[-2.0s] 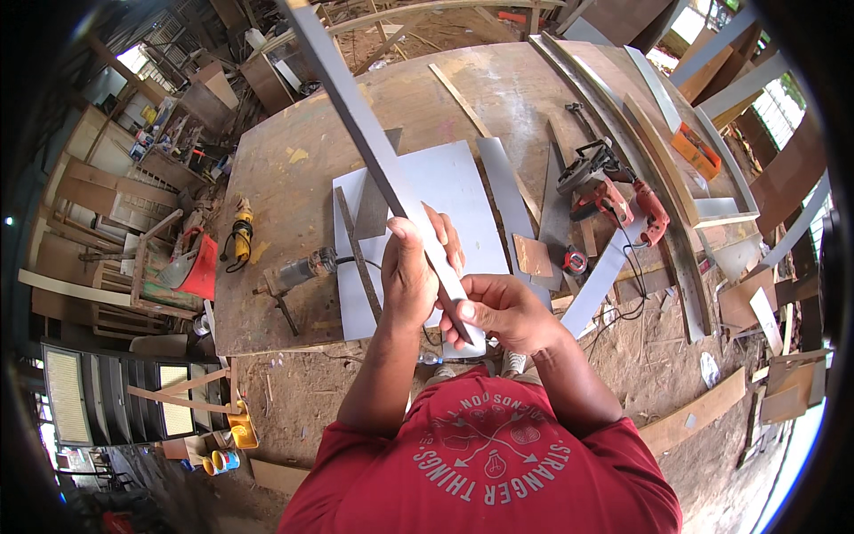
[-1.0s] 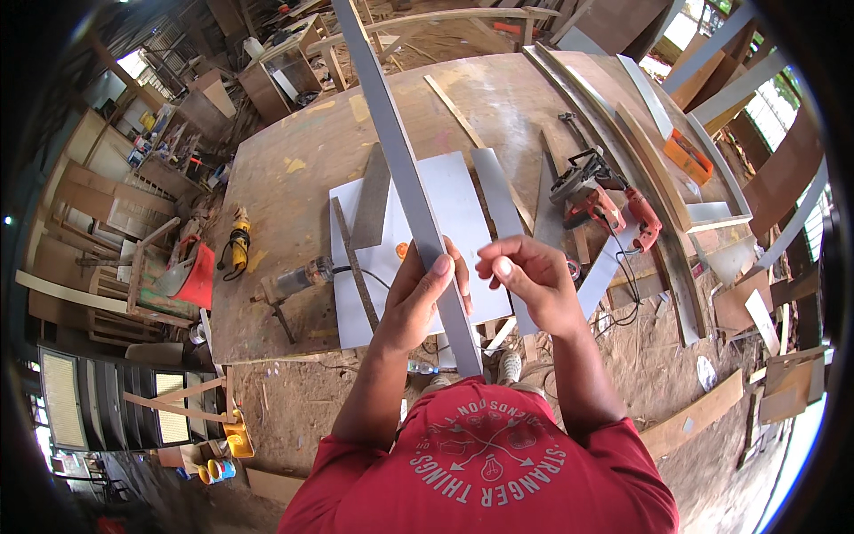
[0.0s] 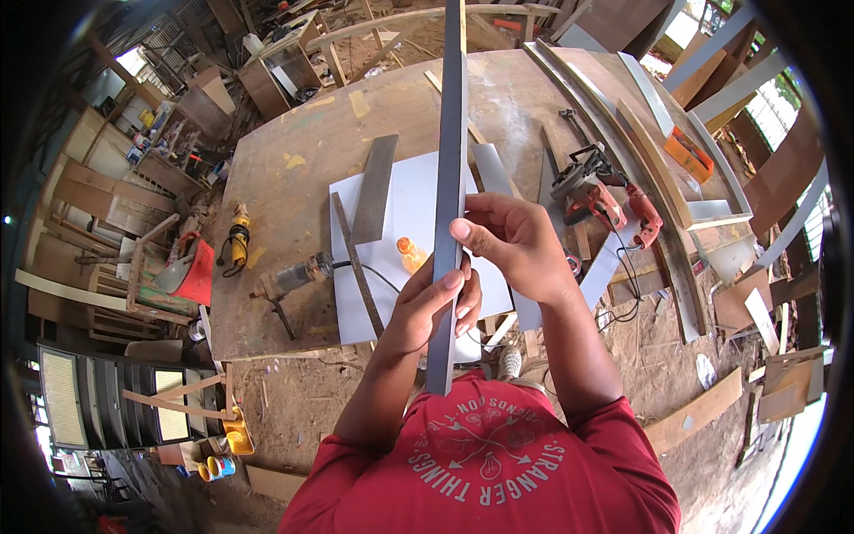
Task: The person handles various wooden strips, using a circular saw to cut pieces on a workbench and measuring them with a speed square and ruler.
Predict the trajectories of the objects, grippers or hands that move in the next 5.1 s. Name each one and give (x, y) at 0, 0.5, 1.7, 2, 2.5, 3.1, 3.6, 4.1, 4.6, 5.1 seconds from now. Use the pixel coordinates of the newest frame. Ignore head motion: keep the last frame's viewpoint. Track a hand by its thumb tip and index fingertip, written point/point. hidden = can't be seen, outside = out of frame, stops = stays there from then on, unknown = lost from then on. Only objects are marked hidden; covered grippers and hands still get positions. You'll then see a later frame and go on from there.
wooden batten with grey laminate: (451, 180) (465, 170) (452, 200) (423, 191) (433, 190) (460, 202) (449, 213) (446, 221) (408, 215) (353, 180)
left hand: (450, 272)/(467, 277) (472, 292)/(476, 290) (429, 150)/(457, 159) (380, 132)/(434, 140) (385, 138)/(449, 150) (426, 153)/(468, 167) (419, 165)/(445, 144) (418, 175)/(443, 183) (380, 157)/(394, 165) (321, 189)/(377, 193)
right hand: (459, 224)/(453, 214) (464, 207)/(450, 198) (471, 249)/(452, 250) (441, 260)/(444, 240) (461, 229)/(477, 215) (439, 112)/(448, 83) (450, 225)/(459, 168) (462, 297)/(470, 223) (459, 290)/(459, 259) (430, 273)/(437, 247)

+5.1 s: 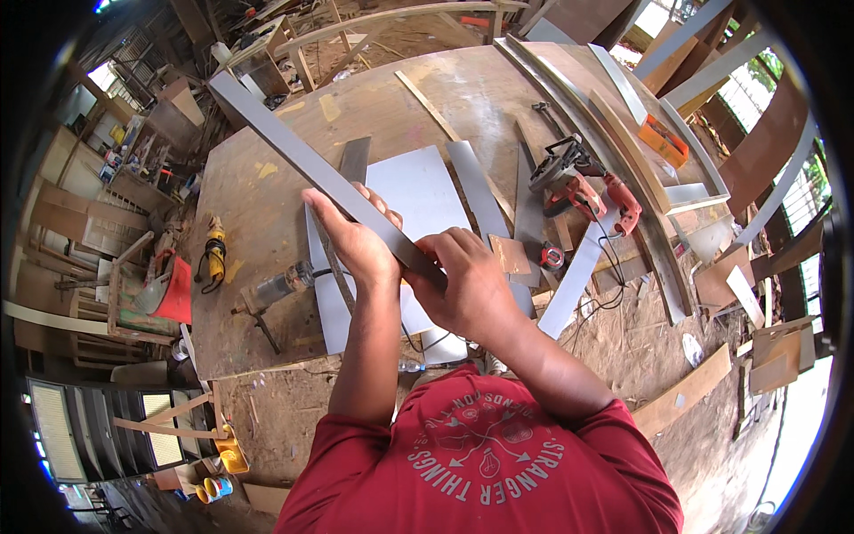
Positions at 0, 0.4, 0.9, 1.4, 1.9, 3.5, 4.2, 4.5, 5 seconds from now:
wooden batten with grey laminate: (334, 184) (317, 200) (328, 230) (342, 258) (383, 286) (508, 398) (733, 386) (761, 361) (760, 276)
left hand: (301, 196)/(359, 197) (277, 204)/(333, 204) (259, 206)/(305, 206) (215, 217)/(265, 210) (205, 254)/(256, 244) (380, 344)/(455, 346) (747, 379)/(745, 379) (770, 364)/(769, 371) (771, 304)/(770, 299)
right hand: (418, 276)/(425, 248) (428, 296)/(438, 272) (456, 331)/(463, 311) (502, 350)/(512, 327) (537, 337)/(551, 305) (584, 455)/(604, 441) (697, 440)/(714, 425) (718, 424)/(734, 414) (747, 363)/(736, 356)

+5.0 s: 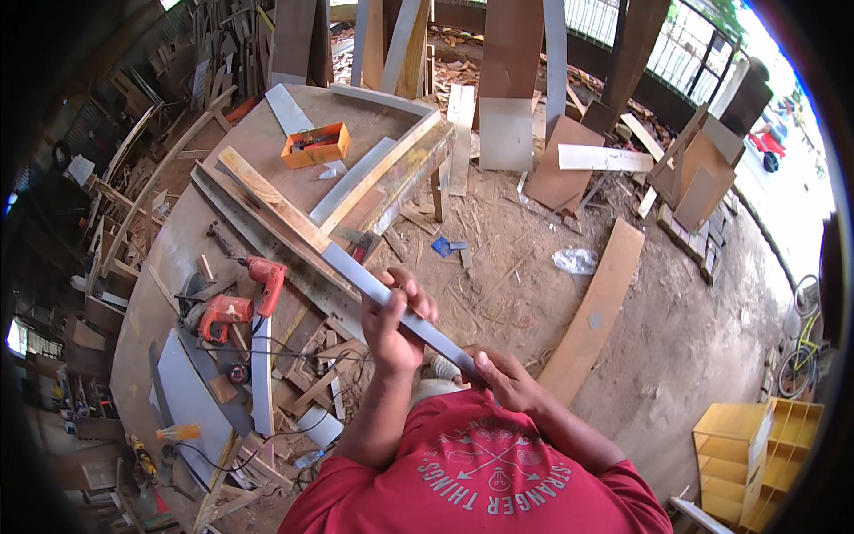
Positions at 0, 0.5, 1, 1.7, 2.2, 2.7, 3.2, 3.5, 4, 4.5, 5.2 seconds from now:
wooden batten with grey laminate: (344, 263) (327, 226) (308, 237) (193, 412) (208, 383) (223, 402) stops
try square with red handle: (363, 243) (363, 243) (363, 243) (363, 243) (363, 243) (363, 243) (322, 226) (325, 228) (327, 227) (325, 226) (321, 222)
left hand: (378, 294)/(389, 275) (352, 228)/(348, 232) (411, 253)/(397, 253) (243, 431)/(242, 438) (241, 407)/(237, 414) (286, 305)/(283, 304) (334, 228)/(325, 227) stops
right hand: (466, 368)/(457, 358) (460, 287)/(455, 295) (438, 251)/(437, 261) (398, 278)/(397, 265) (366, 278)/(369, 267) (367, 194)/(358, 186) (379, 176)/(375, 169) (299, 183)/(302, 179) (257, 192)/(261, 186) (264, 193)/(267, 193) (268, 191)/(273, 190)

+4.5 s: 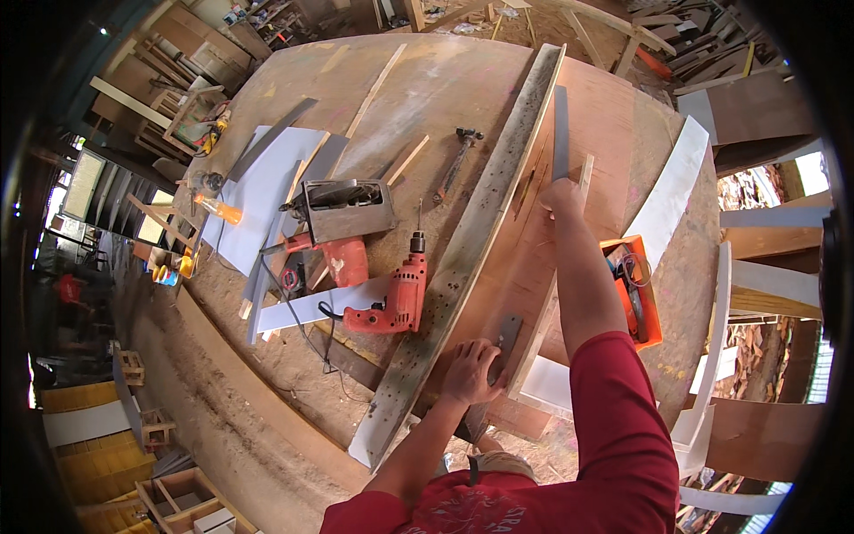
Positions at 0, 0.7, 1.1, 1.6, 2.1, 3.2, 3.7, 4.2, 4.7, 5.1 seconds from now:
dark grey laminate strip: (560, 136) (552, 141) (595, 242) (625, 317) (623, 384) (274, 462) (320, 412) (323, 376) (315, 377) (310, 379)
try square with red handle: (503, 344) (504, 344) (503, 352) (487, 375) (574, 372) (461, 448) hidden hidden hidden hidden
white power strip: hidden hidden hidden hidden hidden (420, 367) (420, 367) (420, 367) (411, 377) (393, 380)
left hand: (504, 372)/(496, 353) (506, 371)/(499, 348) (504, 381)/(491, 354) (499, 424)/(481, 404) (573, 417)/(562, 390) (300, 462)/(307, 457) (337, 409)/(341, 409) (337, 373)/(340, 372) (328, 371)/(331, 369) (323, 376)/(326, 375)
right hand: (550, 198)/(554, 197) (557, 198)/(561, 204) (574, 313)/(581, 315) (574, 420)/(579, 416) (570, 462)/(574, 460) (414, 519)/(421, 515) (433, 421)/(436, 422) (422, 359)/(421, 356) (422, 371)/(427, 366) (393, 345)/(392, 334)

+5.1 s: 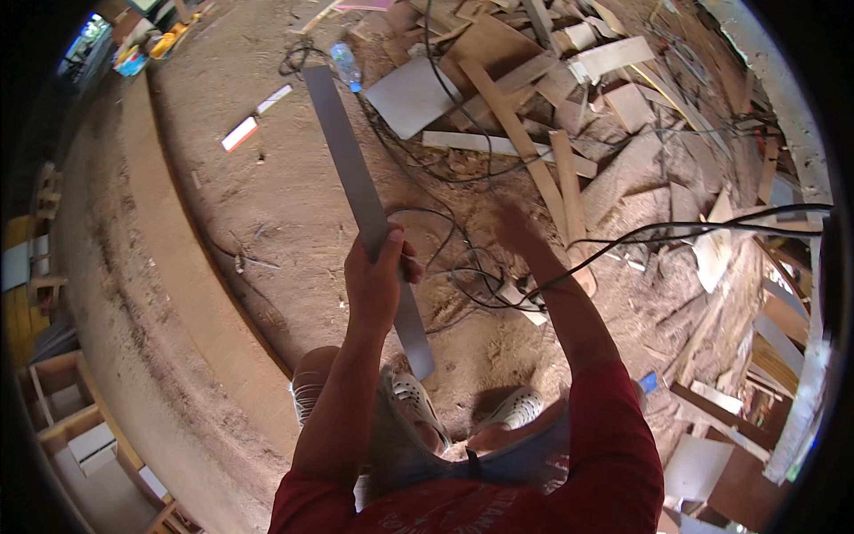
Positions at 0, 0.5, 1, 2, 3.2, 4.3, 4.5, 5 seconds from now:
dark grey laminate strip: (371, 220) (364, 224) (402, 228) (412, 225) (438, 229) (470, 234) (466, 231) (431, 250)
white power strip: (522, 302) (522, 302) (522, 302) (522, 302) (508, 300) (503, 297) (501, 296) (515, 301)
reddish wood offcut: (571, 207) (578, 207) (607, 243) stops
black power cord with plug: (634, 234) (634, 234) (651, 237) (651, 232) (651, 248) (646, 243) (650, 246) hidden
left hand: (393, 232)/(398, 230) (395, 239)/(397, 234) (430, 238)/(429, 235) (437, 244)/(436, 241) (458, 249)/(458, 249) (489, 251)/(484, 260) (482, 250)/(479, 261) (451, 293)/(456, 293)
right hand: (491, 230)/(495, 211) (547, 261)/(549, 254) (491, 257)/(500, 255) (520, 268)/(525, 263) (514, 297)/(516, 294) (508, 295)/(510, 296) (508, 294)/(510, 296) (510, 331)/(513, 331)

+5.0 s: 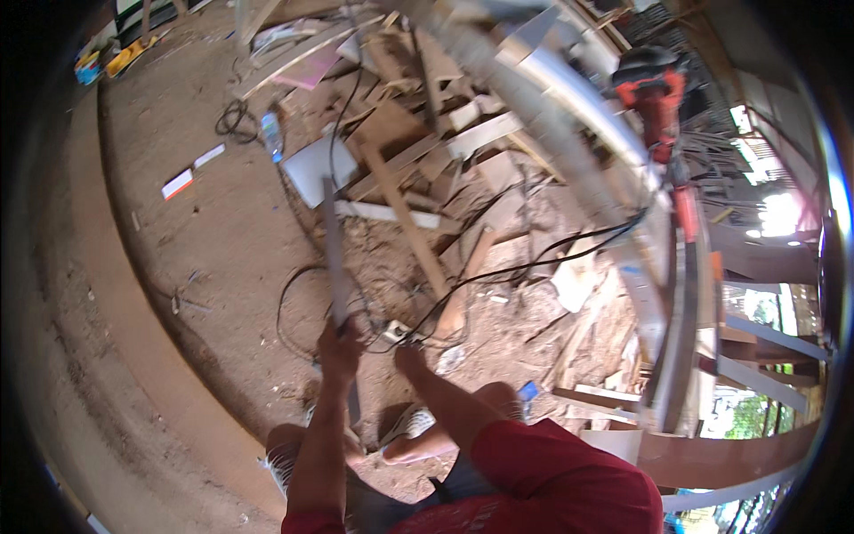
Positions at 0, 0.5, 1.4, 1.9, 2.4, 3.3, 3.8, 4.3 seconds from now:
dark grey laminate strip: (338, 294) (383, 368) (673, 301) (665, 262) (666, 259) (665, 242) (678, 232) (679, 228)
left hand: (352, 321)/(354, 321) (421, 449)/(428, 439) (658, 410)/(676, 370) (656, 360)/(664, 333) (658, 346)/(663, 327) (655, 318)/(659, 300) (664, 292)/(658, 282) (663, 283)/(658, 276)
right hand: (397, 357)/(400, 357) (426, 432)/(403, 430) (658, 288)/(654, 286) (640, 323)/(647, 297) (642, 313)/(652, 286) (640, 278)/(646, 265) (661, 272)/(657, 259) (659, 286)/(652, 274)

